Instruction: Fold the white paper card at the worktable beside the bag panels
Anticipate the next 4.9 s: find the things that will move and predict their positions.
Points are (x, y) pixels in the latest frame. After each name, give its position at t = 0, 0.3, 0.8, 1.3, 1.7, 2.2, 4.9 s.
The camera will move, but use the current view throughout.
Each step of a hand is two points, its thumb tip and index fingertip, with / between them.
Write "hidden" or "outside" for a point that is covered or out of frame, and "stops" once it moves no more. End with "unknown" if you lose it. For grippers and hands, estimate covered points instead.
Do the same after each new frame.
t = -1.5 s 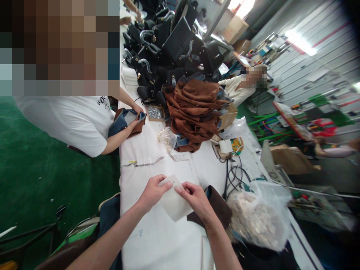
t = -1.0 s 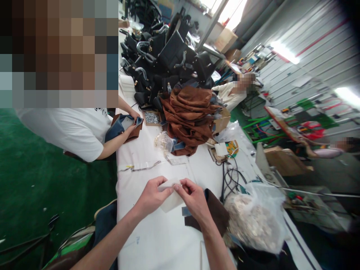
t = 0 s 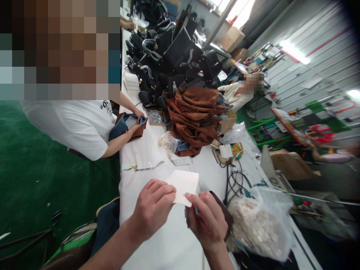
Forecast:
white paper card: (182, 186) (179, 186) (176, 189) (166, 186) (158, 181) (154, 195) (154, 205)
left hand: (173, 198)/(176, 200) (170, 203)/(174, 203) (168, 197)/(171, 198) (157, 196)/(163, 196) (151, 195)/(159, 194) (151, 184)/(151, 178) (154, 192)/(153, 188)
right hand: (191, 200)/(187, 197) (189, 203)/(186, 199) (182, 197)/(181, 195) (177, 194)/(174, 190) (173, 193)/(170, 190) (162, 181)/(166, 184) unknown

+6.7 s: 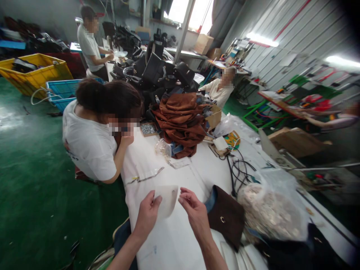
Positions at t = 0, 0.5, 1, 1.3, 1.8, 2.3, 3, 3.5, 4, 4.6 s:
white paper card: (166, 201) (163, 194) (158, 204) (161, 205) (158, 200) (156, 198) (158, 192) (161, 193) (164, 193) (156, 194)
left hand: (162, 196)/(163, 198) (155, 200)/(162, 193) (155, 191)/(154, 195) (152, 190)/(152, 188) (148, 187)/(147, 185) (157, 187)/(153, 183) (161, 189)/(156, 183) (165, 190)/(160, 184) (168, 192)/(166, 186) (159, 194)/(151, 181)
right hand: (181, 198)/(181, 199) (177, 202)/(177, 200) (182, 193)/(182, 190) (182, 197)/(181, 194) (173, 209)/(172, 207) (170, 205)/(168, 206) (191, 206)/(190, 205) (180, 206)/(179, 206) (180, 205)/(180, 201) (180, 203)/(180, 200)

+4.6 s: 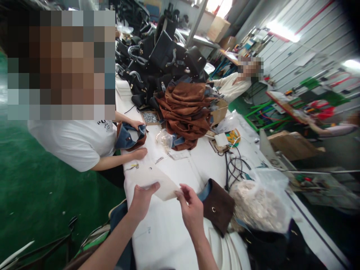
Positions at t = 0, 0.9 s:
white paper card: (156, 181) (150, 187)
left hand: (159, 182)/(151, 169) (150, 191)/(148, 191)
right hand: (179, 192)/(179, 189) (177, 185)/(176, 184)

